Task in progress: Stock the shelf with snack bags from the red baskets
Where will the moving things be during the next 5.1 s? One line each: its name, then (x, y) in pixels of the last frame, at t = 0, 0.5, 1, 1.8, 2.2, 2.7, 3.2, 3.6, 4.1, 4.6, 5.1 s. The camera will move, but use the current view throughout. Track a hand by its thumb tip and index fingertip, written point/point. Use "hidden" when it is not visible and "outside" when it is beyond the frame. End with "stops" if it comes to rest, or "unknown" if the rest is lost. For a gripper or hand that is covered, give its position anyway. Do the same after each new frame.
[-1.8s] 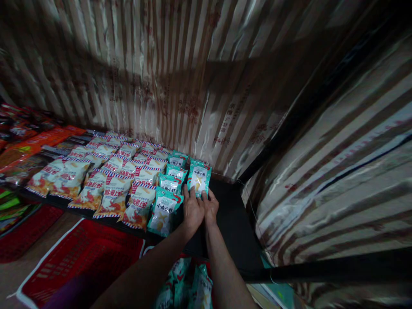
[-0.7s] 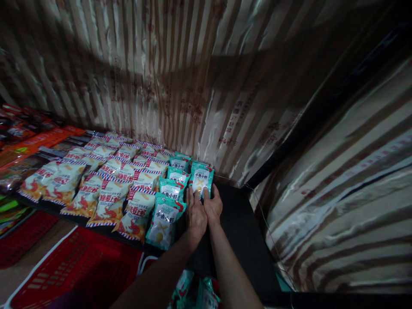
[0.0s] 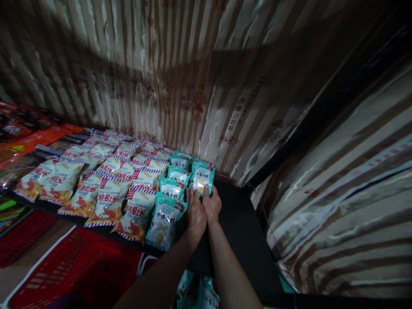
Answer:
left hand: (198, 201)/(198, 189) (199, 199)/(196, 188) (198, 201)/(197, 189) (206, 212)/(206, 200) (193, 275)/(202, 255) outside outside outside outside outside outside
right hand: (207, 186)/(209, 184) (208, 186)/(208, 185) (207, 186)/(208, 184) (216, 207)/(218, 200) (202, 261)/(196, 245) outside outside outside outside outside outside

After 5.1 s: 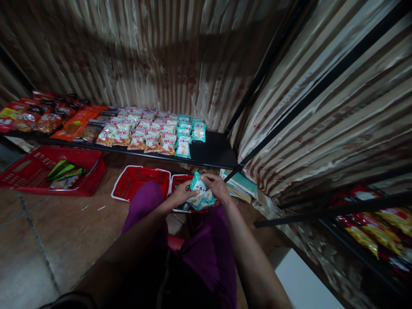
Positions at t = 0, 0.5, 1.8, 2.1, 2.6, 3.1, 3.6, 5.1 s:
teal and white snack bag: (199, 191) (200, 190) (194, 182) (191, 177) (191, 178) (192, 179) (196, 177) (195, 187)
left hand: (199, 192)/(197, 183) (195, 192)/(196, 188) (192, 185)/(190, 181) (191, 180)/(188, 178) (190, 174)/(188, 175) (191, 174)/(189, 177) (191, 176)/(187, 169) (193, 178)/(197, 176)
right hand: (201, 177)/(199, 177) (206, 173)/(204, 175) (205, 176)/(202, 177) (197, 186)/(196, 181) (196, 186)/(195, 183) (195, 190)/(195, 184) (199, 188)/(203, 179) (206, 174)/(202, 173)

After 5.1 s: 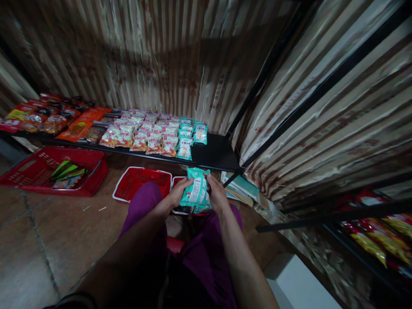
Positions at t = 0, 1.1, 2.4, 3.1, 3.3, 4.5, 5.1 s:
teal and white snack bag: (196, 189) (193, 186) (193, 182) (192, 181) (191, 181) (203, 183) (202, 184)
left hand: (194, 179)/(198, 178) (195, 177)/(195, 181) (193, 178)/(192, 182) stops
right hand: (207, 175)/(203, 175) (202, 180)/(201, 177) (201, 185)/(203, 182) (201, 193)/(195, 181) (197, 194)/(193, 182) (209, 190)/(208, 189) (206, 192)/(206, 190)

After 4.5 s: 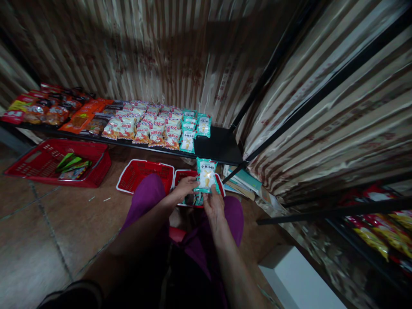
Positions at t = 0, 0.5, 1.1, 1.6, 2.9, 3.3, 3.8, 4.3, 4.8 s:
teal and white snack bag: (206, 176) (205, 177) (203, 178) (202, 178) (207, 172) (212, 153) (215, 133) (208, 129) (206, 129)
right hand: (212, 183)/(211, 182) (209, 185)/(209, 183) (206, 186)/(208, 183) (206, 187)/(208, 182) (215, 167)/(215, 167) (216, 156)/(220, 152) (216, 136)/(221, 133) (210, 132)/(214, 129) (208, 133)/(211, 130)

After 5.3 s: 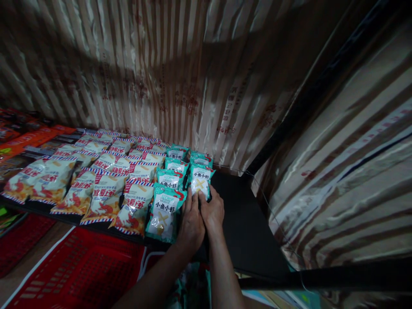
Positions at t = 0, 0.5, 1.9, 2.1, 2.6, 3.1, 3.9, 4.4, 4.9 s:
right hand: (202, 191)/(208, 184) (202, 188)/(206, 182) (202, 187)/(207, 182) (201, 188)/(207, 181) (201, 190)/(208, 179) (202, 192)/(207, 179) (204, 190)/(213, 176) (199, 188)/(206, 174) (200, 189)/(204, 174)

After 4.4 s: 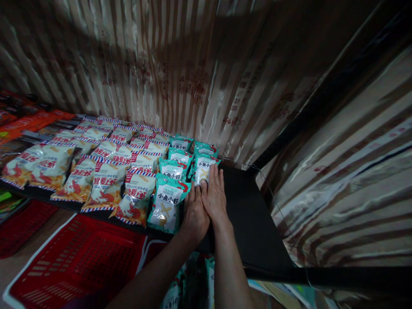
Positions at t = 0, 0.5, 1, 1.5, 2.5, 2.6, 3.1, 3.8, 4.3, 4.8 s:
left hand: (203, 201)/(200, 185) (206, 200)/(203, 183) (206, 201)/(202, 184) (205, 200)/(200, 183) (206, 199)/(200, 182) (207, 199)/(201, 181) (206, 199)/(202, 182) (206, 200)/(201, 182) (206, 200)/(201, 181) (210, 207)/(207, 185)
right hand: (204, 180)/(212, 166) (205, 181)/(210, 166) (201, 181)/(206, 168) (199, 181)/(205, 168) (200, 180)/(204, 168) (200, 180)/(204, 167) (200, 181)/(203, 168) (199, 181)/(202, 169) (200, 181)/(202, 168) (203, 184)/(203, 173)

